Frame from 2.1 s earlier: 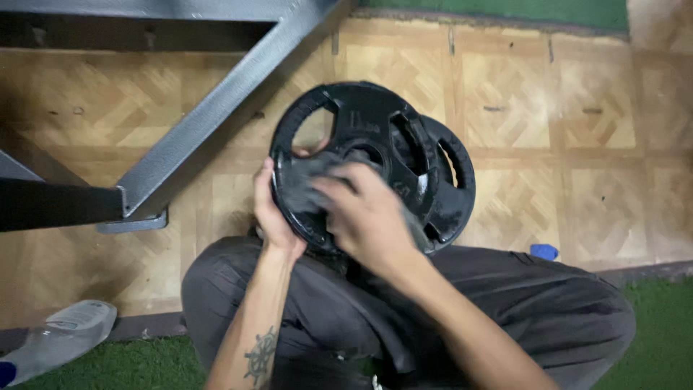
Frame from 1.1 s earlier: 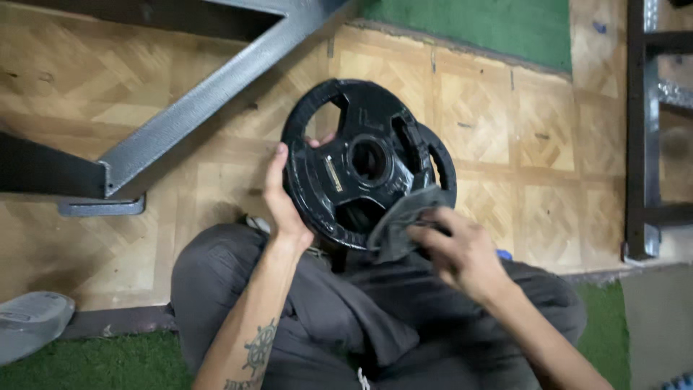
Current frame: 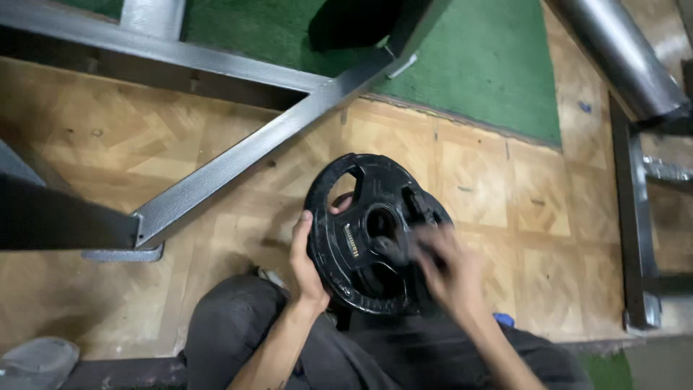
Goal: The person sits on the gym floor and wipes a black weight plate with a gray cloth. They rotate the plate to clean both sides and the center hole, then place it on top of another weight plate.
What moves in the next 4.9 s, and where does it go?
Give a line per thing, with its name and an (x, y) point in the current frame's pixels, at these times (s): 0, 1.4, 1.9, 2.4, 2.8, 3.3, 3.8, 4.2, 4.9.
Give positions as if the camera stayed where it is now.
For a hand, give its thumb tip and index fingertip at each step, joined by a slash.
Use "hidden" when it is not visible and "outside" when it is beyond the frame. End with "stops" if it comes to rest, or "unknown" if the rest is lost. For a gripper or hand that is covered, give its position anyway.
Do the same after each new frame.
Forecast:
black weight plate: (375, 232) (379, 237) (378, 238) (386, 232) (380, 229) (382, 240) (483, 302) (505, 303) (618, 356)
gray cloth: (401, 247) (388, 257) (384, 200) (345, 245) (330, 236) (361, 156) (492, 309) (594, 264) (688, 352)
left hand: (311, 212)/(332, 212) (314, 225)/(342, 221) (314, 222)/(340, 216) (322, 213)/(342, 216) (322, 234)/(334, 219) (321, 228)/(343, 223) (469, 336)/(444, 282) (531, 338)/(496, 262) (633, 260)/(594, 266)
right hand: (412, 253)/(413, 239) (404, 242)/(412, 242) (397, 210)/(404, 195) (344, 275)/(352, 261) (327, 266)/(340, 248) (358, 154)/(363, 150) (479, 324)/(481, 294) (599, 259)/(591, 250) (679, 372)/(681, 356)

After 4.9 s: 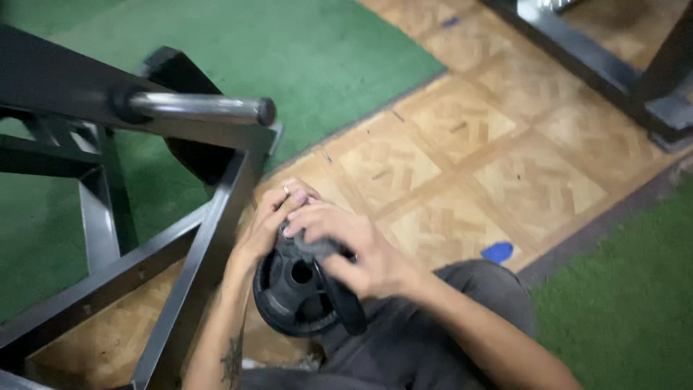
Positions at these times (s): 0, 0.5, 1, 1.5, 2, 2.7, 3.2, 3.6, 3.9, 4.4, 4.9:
black weight plate: (325, 271) (339, 257) (314, 259) (289, 266) (281, 281) (278, 293) (260, 302) (274, 268) (297, 257) (292, 256) (305, 242)
gray cloth: (312, 245) (393, 262) (343, 223) (300, 243) (292, 204) (299, 237) (298, 243) (272, 234) (327, 221) (326, 204) (327, 208)
left hand: (303, 196)/(323, 208) (277, 213)/(292, 228) (317, 269)/(300, 246) (280, 282)/(266, 285) (274, 309)/(264, 308) (240, 340)/(234, 328) (250, 331)/(205, 322) (267, 310)/(249, 293) (291, 284)/(269, 278) (292, 288)/(264, 280) (304, 262)/(294, 231)
right hand: (317, 263)/(307, 252) (399, 310)/(400, 284) (334, 262)/(329, 236) (295, 276)/(293, 250) (300, 239)/(279, 222) (308, 205)/(291, 217) (311, 218)/(302, 224) (271, 264)/(273, 241) (345, 206)/(325, 198) (324, 213)/(309, 206) (342, 199)/(328, 208)

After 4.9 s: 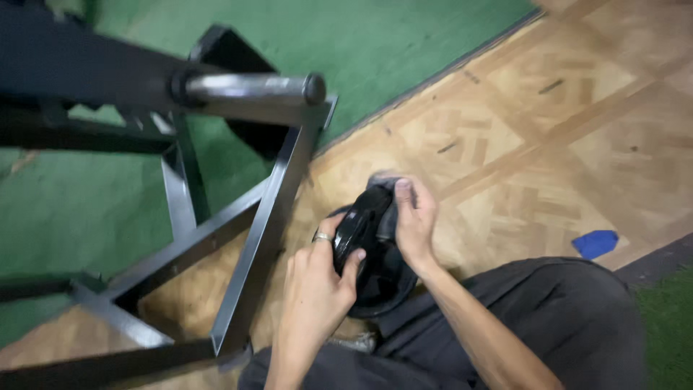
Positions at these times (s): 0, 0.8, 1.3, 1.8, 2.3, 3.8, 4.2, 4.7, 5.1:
black weight plate: (361, 238) (350, 255) (351, 254) (331, 280) (351, 248) (339, 250) (341, 251) (336, 253) (332, 255)
gray cloth: (386, 200) (379, 214) (376, 208) (358, 197) (402, 198) (370, 211) (347, 275) (356, 274) (361, 307)
left hand: (360, 262)/(349, 228) (351, 271)/(337, 235) (348, 275)/(335, 246) (335, 289)/(320, 268) (328, 304)/(311, 271) (313, 246)/(315, 221) (302, 234)/(312, 216) (301, 239)/(306, 223) (292, 244)/(298, 227)
right hand: (403, 192)/(386, 200) (394, 199)/(376, 200) (389, 200)/(374, 206) (351, 243)/(337, 236) (415, 181)/(412, 174) (382, 206)/(383, 190) (348, 295)/(341, 270) (355, 278)/(353, 264) (363, 315)/(357, 305)

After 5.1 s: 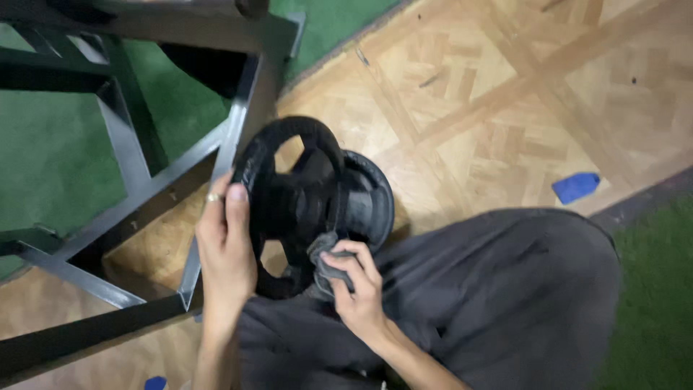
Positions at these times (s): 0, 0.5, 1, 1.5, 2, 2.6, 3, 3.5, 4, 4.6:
black weight plate: (290, 206) (297, 203) (290, 204) (290, 202) (294, 214) (295, 207) (291, 208) (284, 212) (297, 215) (319, 209)
gray cloth: (328, 260) (332, 266) (308, 285) (308, 241) (330, 203) (324, 157) (299, 201) (299, 203) (316, 130) (358, 143)
left hand: (237, 195)/(247, 173) (253, 195)/(256, 168) (243, 199)/(250, 170) (243, 198)/(247, 169) (257, 210)/(250, 173) (261, 202)/(252, 166) (249, 209)/(252, 174) (231, 224)/(243, 185) (270, 230)/(272, 187) (319, 234)/(288, 190)
right hand: (330, 268)/(324, 258) (331, 284)/(340, 258) (311, 277)/(316, 272) (309, 250)/(317, 235) (332, 199)/(339, 188) (330, 166)/(332, 145) (316, 213)/(299, 202) (313, 231)/(295, 216) (319, 130)/(309, 119) (376, 138)/(363, 123)

